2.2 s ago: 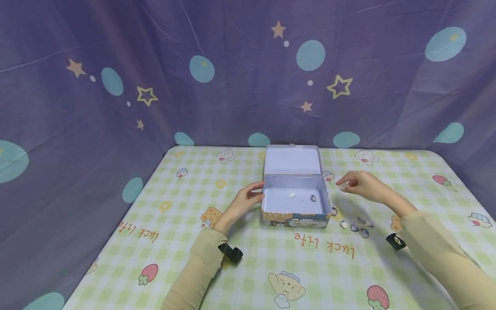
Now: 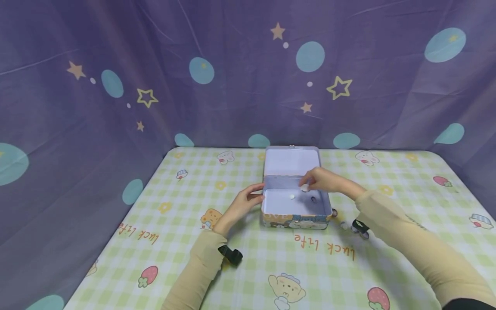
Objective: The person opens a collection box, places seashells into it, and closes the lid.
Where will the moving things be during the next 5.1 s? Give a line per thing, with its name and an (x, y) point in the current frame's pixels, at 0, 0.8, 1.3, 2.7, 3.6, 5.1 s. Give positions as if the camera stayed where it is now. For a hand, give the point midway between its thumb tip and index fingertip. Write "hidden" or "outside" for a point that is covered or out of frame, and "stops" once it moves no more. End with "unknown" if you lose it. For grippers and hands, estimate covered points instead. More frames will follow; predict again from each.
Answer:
right hand: (299, 187) (297, 185) (312, 183) (332, 201) (329, 209) (326, 214)

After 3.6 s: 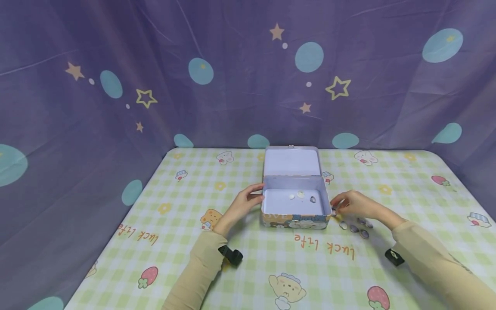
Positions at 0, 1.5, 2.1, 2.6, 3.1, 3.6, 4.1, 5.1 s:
purple-rimmed seashell: (334, 213) (334, 212) (334, 213) (335, 210) (338, 200) (339, 191) (332, 182) (309, 176)
right hand: (328, 209) (325, 214) (327, 215) (328, 209) (331, 199) (333, 188) (326, 180) (302, 175)

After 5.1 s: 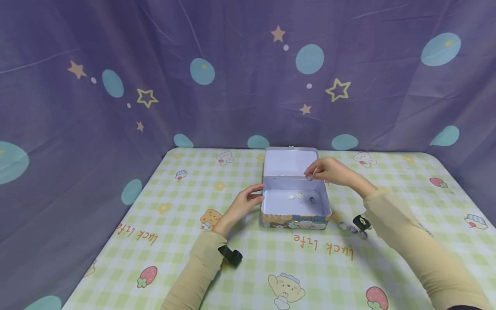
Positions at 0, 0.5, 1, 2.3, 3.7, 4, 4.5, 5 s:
purple-rimmed seashell: (309, 177) (299, 178) (292, 181) (280, 191) stops
right hand: (302, 176) (292, 177) (285, 180) (276, 188) (309, 189) (320, 192) (332, 200) (334, 214)

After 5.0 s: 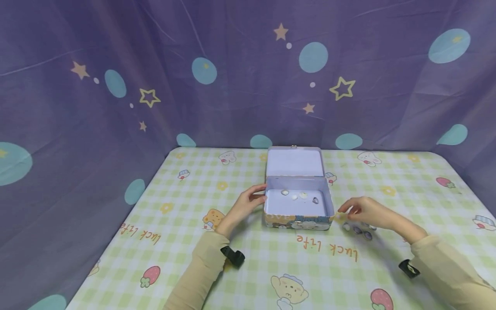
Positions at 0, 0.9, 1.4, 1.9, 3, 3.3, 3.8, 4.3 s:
white and gray seashell: (346, 226) (346, 226) (346, 226) (345, 227) (346, 226) (346, 224) (348, 215) (350, 202)
right hand: (337, 215) (336, 225) (337, 227) (338, 228) (336, 228) (337, 226) (339, 215) (342, 201)

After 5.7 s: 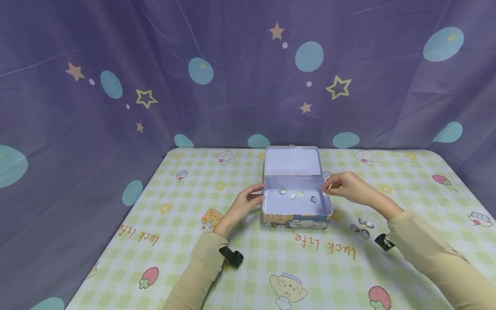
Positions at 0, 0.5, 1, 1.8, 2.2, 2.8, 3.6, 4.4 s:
white and gray seashell: (326, 192) (319, 197) (318, 200) hidden hidden hidden hidden hidden
right hand: (318, 190) (313, 195) (311, 198) (323, 196) (333, 197) (343, 205) (350, 213) (350, 220)

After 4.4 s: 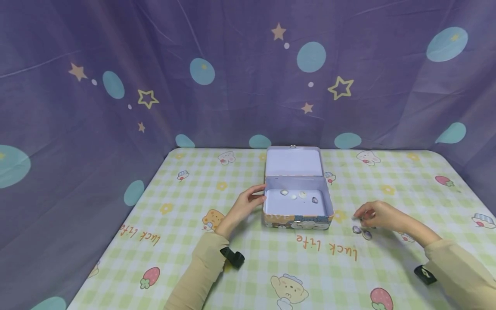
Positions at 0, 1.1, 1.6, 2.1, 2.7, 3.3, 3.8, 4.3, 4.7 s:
small purple and white seashell: (363, 221) (362, 221) (361, 220) (359, 211) (355, 203) (348, 196) (341, 191) (334, 189) (329, 189)
right hand: (352, 221) (352, 224) (352, 220) (349, 212) (345, 204) (338, 196) (331, 191) (325, 189) (320, 189)

